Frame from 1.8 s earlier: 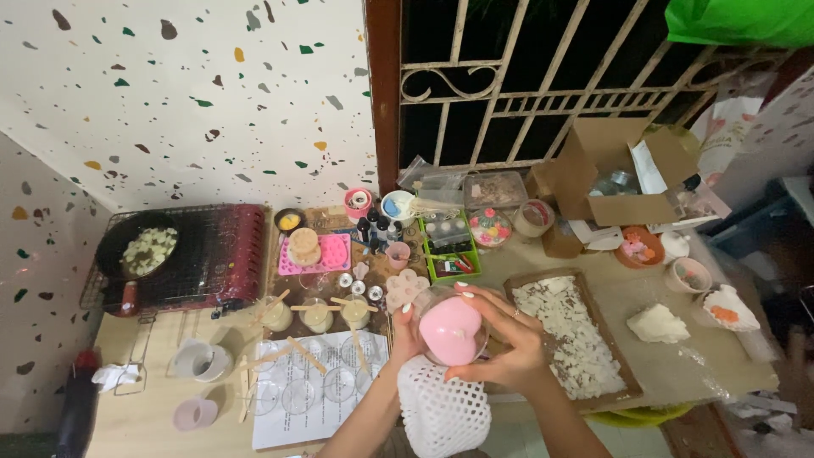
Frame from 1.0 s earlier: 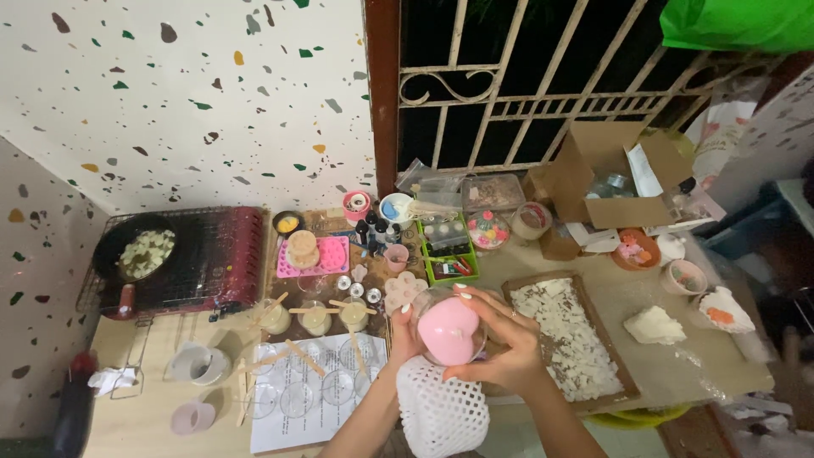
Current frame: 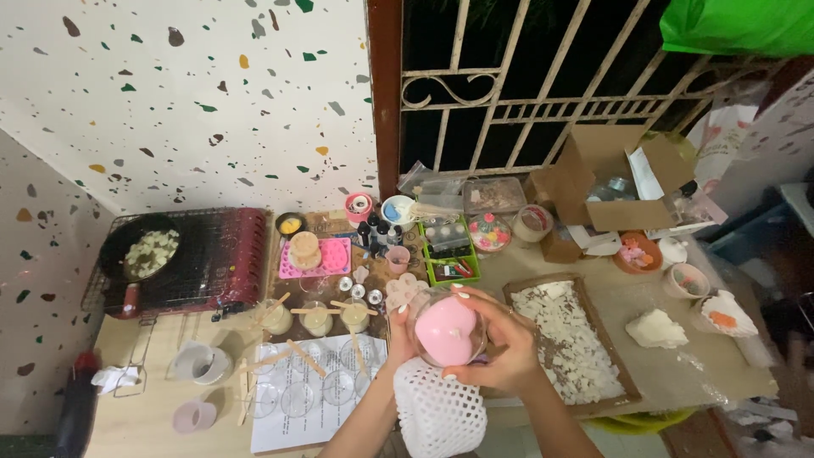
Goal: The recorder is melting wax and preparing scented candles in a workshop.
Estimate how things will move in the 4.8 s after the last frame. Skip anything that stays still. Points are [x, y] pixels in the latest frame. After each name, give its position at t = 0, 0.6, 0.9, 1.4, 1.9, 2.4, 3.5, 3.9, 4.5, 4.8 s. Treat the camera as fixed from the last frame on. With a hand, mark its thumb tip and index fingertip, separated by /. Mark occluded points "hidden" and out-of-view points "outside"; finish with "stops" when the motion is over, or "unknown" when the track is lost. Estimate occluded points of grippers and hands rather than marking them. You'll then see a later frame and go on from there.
pink heart-shaped candle: [446, 329] [433, 339] [434, 340] [438, 312] [441, 313] [449, 313] stops
clear glass bowl: [448, 327] [436, 331] [436, 333] [437, 310] [439, 313] [437, 306] [443, 315] [446, 312] [450, 312] [454, 314]
white foam net sleeve: [439, 408] [429, 410] [428, 412] [431, 388] [430, 389] [433, 383] [434, 385] [438, 383] stops
left hand: [401, 304]/[448, 295] [389, 304]/[447, 304] [391, 305]/[447, 303] [418, 303]/[435, 283] [428, 304]/[433, 286] [404, 292]/[442, 283] [425, 321]/[438, 278] [432, 314]/[436, 280] [440, 320]/[441, 279] [438, 319]/[441, 281]
right hand: [448, 374]/[464, 297] [446, 370]/[457, 315] [446, 374]/[456, 322] [464, 344]/[465, 305] [452, 347]/[456, 292] [457, 346]/[476, 292] [463, 350]/[464, 307] [468, 329]/[473, 299] [461, 333]/[485, 283] [463, 332]/[487, 273]

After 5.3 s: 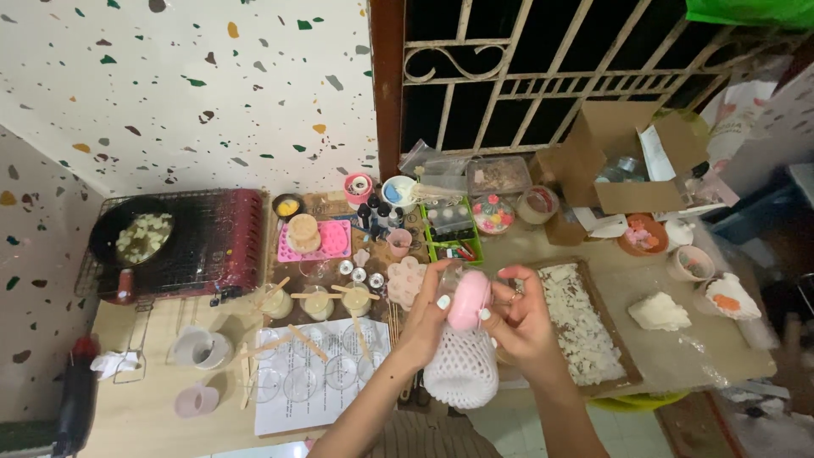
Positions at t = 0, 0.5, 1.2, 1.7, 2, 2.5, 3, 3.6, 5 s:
pink heart-shaped candle: [469, 300] [472, 300] [474, 298] [472, 299] [481, 295] [505, 309] [473, 325] [450, 318] [460, 295]
clear glass bowl: [464, 296] [467, 297] [467, 293] [467, 295] [476, 295] [494, 308] [457, 320] [439, 314] [382, 286]
white foam net sleeve: [460, 368] [459, 370] [462, 369] [462, 373] [475, 382] [488, 387] [469, 392] [449, 385] [383, 363]
left hand: [449, 301]/[455, 263] [454, 301]/[461, 266] [444, 289]/[461, 267] [446, 292]/[465, 270] [463, 294]/[460, 276] [502, 347]/[472, 276] [459, 354]/[456, 279] [419, 331]/[438, 269] [334, 290]/[407, 265]
right hand: [484, 313]/[500, 273] [489, 312]/[504, 280] [486, 320]/[509, 283] [485, 320]/[507, 290] [502, 309]/[508, 279] [527, 320]/[525, 282] [482, 352]/[496, 300] [455, 341]/[468, 288] [466, 297]/[473, 280]

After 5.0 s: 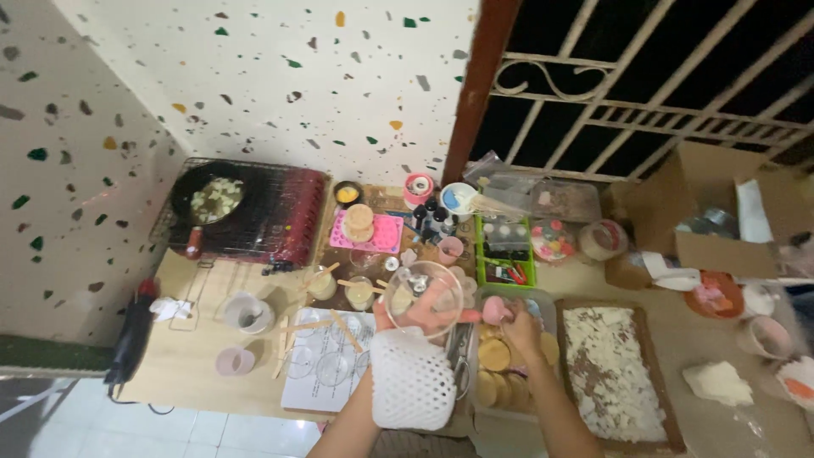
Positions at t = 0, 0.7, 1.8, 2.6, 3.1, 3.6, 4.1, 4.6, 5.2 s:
clear glass bowl: [424, 299] [423, 275] hidden hidden hidden [458, 336] [459, 337] hidden hidden
white foam net sleeve: [412, 379] [441, 351] [485, 329] [485, 320] [476, 310] [480, 298] [480, 296] [467, 311] [479, 349]
left hand: [375, 295]/[452, 280] [385, 284]/[427, 266] [428, 309]/[463, 294] [434, 303]/[476, 318] [429, 296]/[472, 309] [434, 298]/[472, 310] [440, 301]/[478, 324] [416, 296]/[455, 293] [444, 355]/[471, 322]
right hand: [500, 314]/[510, 297] [500, 340]/[487, 321] [496, 309]/[493, 283] [500, 320]/[501, 300] [501, 322]/[509, 302] [492, 343]/[499, 330] [488, 344]/[492, 327] [478, 380]/[479, 361] [454, 382]/[511, 334]

